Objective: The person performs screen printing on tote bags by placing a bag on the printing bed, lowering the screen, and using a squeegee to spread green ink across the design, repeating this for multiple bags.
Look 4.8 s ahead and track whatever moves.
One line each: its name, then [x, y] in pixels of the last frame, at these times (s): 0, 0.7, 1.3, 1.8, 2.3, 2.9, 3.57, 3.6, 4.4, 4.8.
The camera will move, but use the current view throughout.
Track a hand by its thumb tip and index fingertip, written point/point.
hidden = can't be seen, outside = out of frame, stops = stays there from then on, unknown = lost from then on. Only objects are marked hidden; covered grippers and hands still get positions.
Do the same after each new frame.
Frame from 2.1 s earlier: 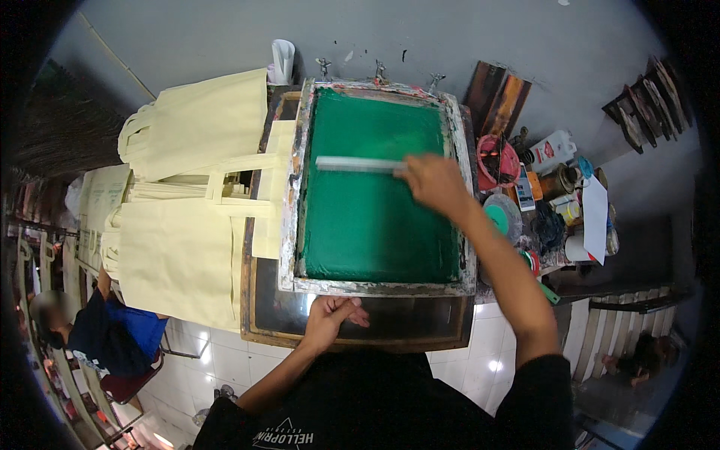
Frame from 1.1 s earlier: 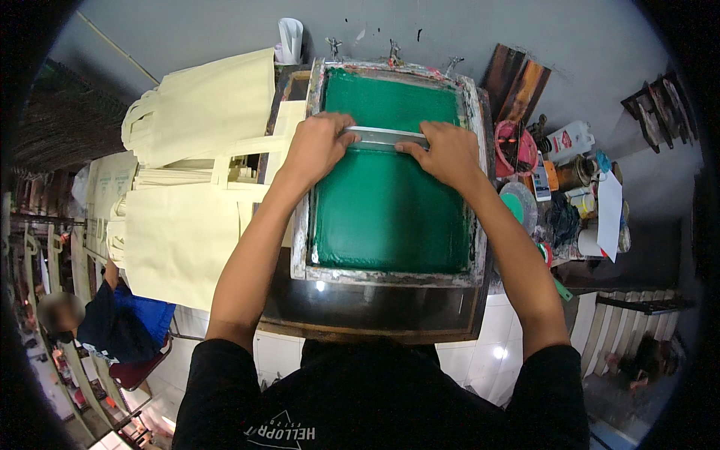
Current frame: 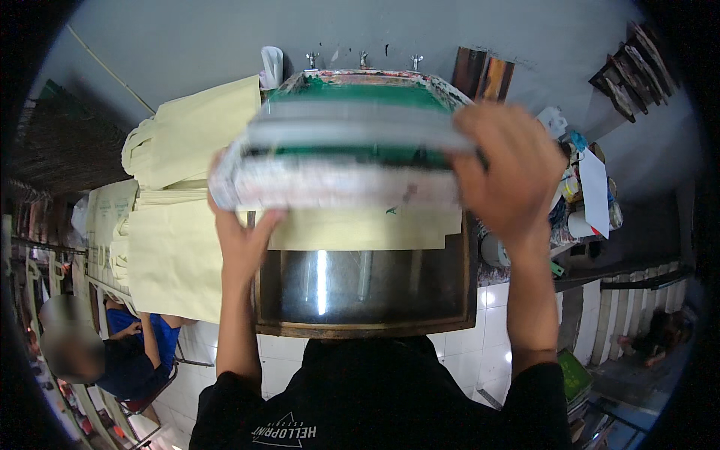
metal squeegee: [360, 129] hidden hidden hidden [363, 94] [362, 248] [353, 98] [352, 95] [360, 139] [361, 224]
hinged printing screen with green ink: [360, 124] [385, 20] [387, 22] [390, 27] [365, 131] [372, 169] stops
cream tote bag: [358, 219] [220, 209] [113, 297] [113, 297] [113, 297] [113, 297] [113, 297] [113, 297] hidden hidden
cream tote bag: hidden [361, 172] [367, 182] [327, 181] [274, 181] stops
left hand: [285, 208]/[233, 164] [160, 208]/[144, 204] [445, 165]/[424, 130] unknown
right hand: [452, 147]/[461, 125] outside outside outside [439, 133]/[448, 117] [402, 253]/[410, 244] [377, 100]/[383, 93] [375, 96]/[381, 89] [372, 147]/[400, 139] [378, 230]/[402, 219]

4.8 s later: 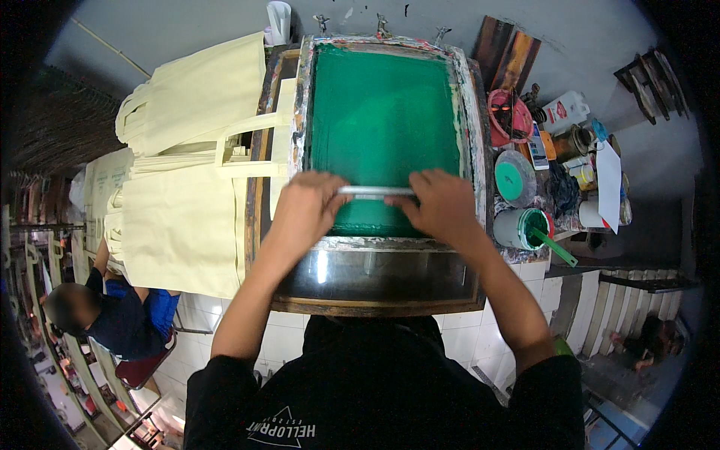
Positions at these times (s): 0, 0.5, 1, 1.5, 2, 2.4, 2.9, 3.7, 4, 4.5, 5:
metal squeegee: [375, 192] [373, 217] hidden hidden hidden hidden hidden hidden hidden hidden hidden
hinged printing screen with green ink: [385, 135] [399, 125] outside outside outside outside outside outside outside outside outside
cream tote bag: [283, 148] [283, 148] [379, 137] [184, 182] [46, 267] [46, 267] [46, 267] hidden hidden hidden hidden
cream tote bag: [182, 233] [182, 233] [182, 233] [182, 233] [182, 233] [181, 225] [159, 225] [384, 180] [392, 162] [378, 162] [386, 164]
left hand: [345, 198]/[343, 188] [324, 248]/[255, 202] [293, 172]/[265, 140] [117, 202]/[108, 201] [227, 184]/[216, 154] [242, 174]/[241, 167] [78, 179]/[80, 171] [421, 170]/[419, 129] [454, 151]/[442, 109] [437, 142]/[424, 104] [438, 141]/[421, 97]
right hand: [393, 201]/[418, 190] [432, 227]/[438, 213] outside unknown

